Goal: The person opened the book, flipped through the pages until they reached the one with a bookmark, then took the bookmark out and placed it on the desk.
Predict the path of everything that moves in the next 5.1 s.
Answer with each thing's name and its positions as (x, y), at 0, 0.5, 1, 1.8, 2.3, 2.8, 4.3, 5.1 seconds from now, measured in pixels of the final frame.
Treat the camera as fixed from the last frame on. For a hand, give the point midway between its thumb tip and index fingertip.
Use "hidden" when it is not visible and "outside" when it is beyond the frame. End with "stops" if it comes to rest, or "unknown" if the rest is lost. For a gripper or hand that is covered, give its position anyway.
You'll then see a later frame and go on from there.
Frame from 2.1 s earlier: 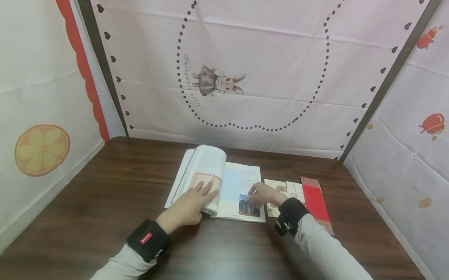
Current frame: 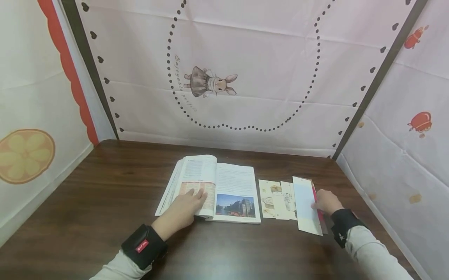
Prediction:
left hand: (191, 201) (193, 202) (195, 201) (211, 193) (196, 175) unknown
right hand: (305, 204) (245, 203) (239, 211) (223, 181) (239, 209) (240, 208) (225, 178) (238, 210)

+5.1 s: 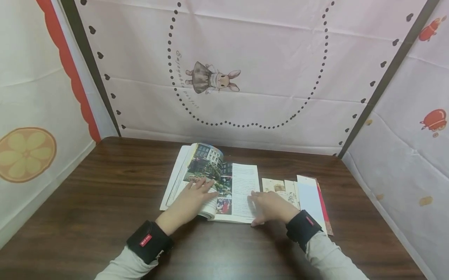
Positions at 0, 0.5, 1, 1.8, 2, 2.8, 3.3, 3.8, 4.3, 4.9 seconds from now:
left hand: (200, 192) (202, 193) (214, 199) (197, 175) (205, 184) (211, 202) (214, 198) (191, 177) (194, 188) (205, 197)
right hand: (240, 210) (244, 206) (227, 185) (238, 208) (238, 209) (240, 195) (226, 181) (238, 201) (238, 209) (242, 202)

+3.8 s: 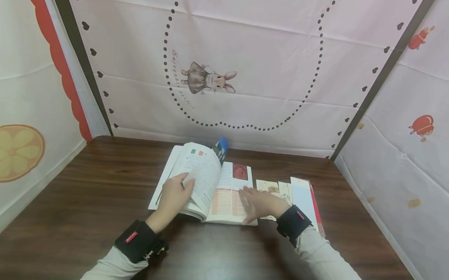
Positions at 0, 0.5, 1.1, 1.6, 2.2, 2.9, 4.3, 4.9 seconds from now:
yellow bookmark with patterned ends: hidden hidden hidden (226, 202) (226, 202) (226, 202) (281, 198) (306, 206)
left hand: (186, 178) (188, 190) (200, 198) (208, 198) (199, 191) (192, 184) (185, 202) (186, 201)
right hand: (232, 203) (232, 210) (236, 203) (224, 186) (220, 179) (227, 193) (278, 198) (302, 200)

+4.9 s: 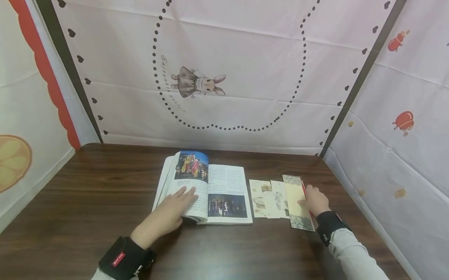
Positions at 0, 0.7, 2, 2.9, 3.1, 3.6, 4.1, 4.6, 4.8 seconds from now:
left hand: (180, 204) (181, 204) (180, 205) (189, 196) (182, 187) (187, 206) (187, 199) (197, 200) (193, 194)
right hand: (294, 197) (225, 211) (230, 204) (204, 184) (221, 201) (229, 211) (233, 199) (205, 180) (201, 177)

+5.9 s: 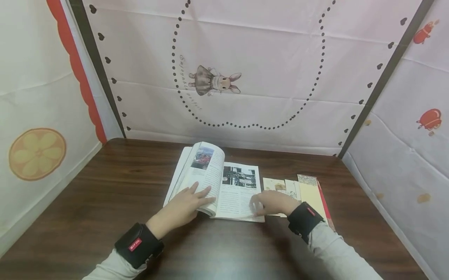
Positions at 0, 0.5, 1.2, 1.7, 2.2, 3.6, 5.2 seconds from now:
left hand: (197, 203) (199, 202) (203, 195) (193, 174) (199, 202) (208, 194) unknown
right hand: (244, 208) (228, 185) (209, 176) (234, 203) (241, 206) (215, 177) (243, 205)

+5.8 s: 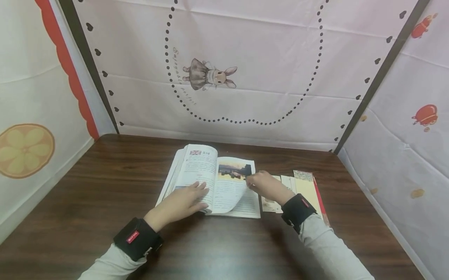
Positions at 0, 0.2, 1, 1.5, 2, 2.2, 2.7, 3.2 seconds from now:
pale green bookmark with blue patterned ends: hidden (227, 191) (227, 191) (227, 191) (227, 191) (221, 180) (237, 179) (299, 188)
left hand: (199, 197) (202, 199) (193, 181) (182, 171) (189, 193) (189, 194) (191, 192) (182, 187)
right hand: (238, 187) (228, 177) (228, 177) (236, 200) (226, 191) (224, 194) (243, 188) (298, 195)

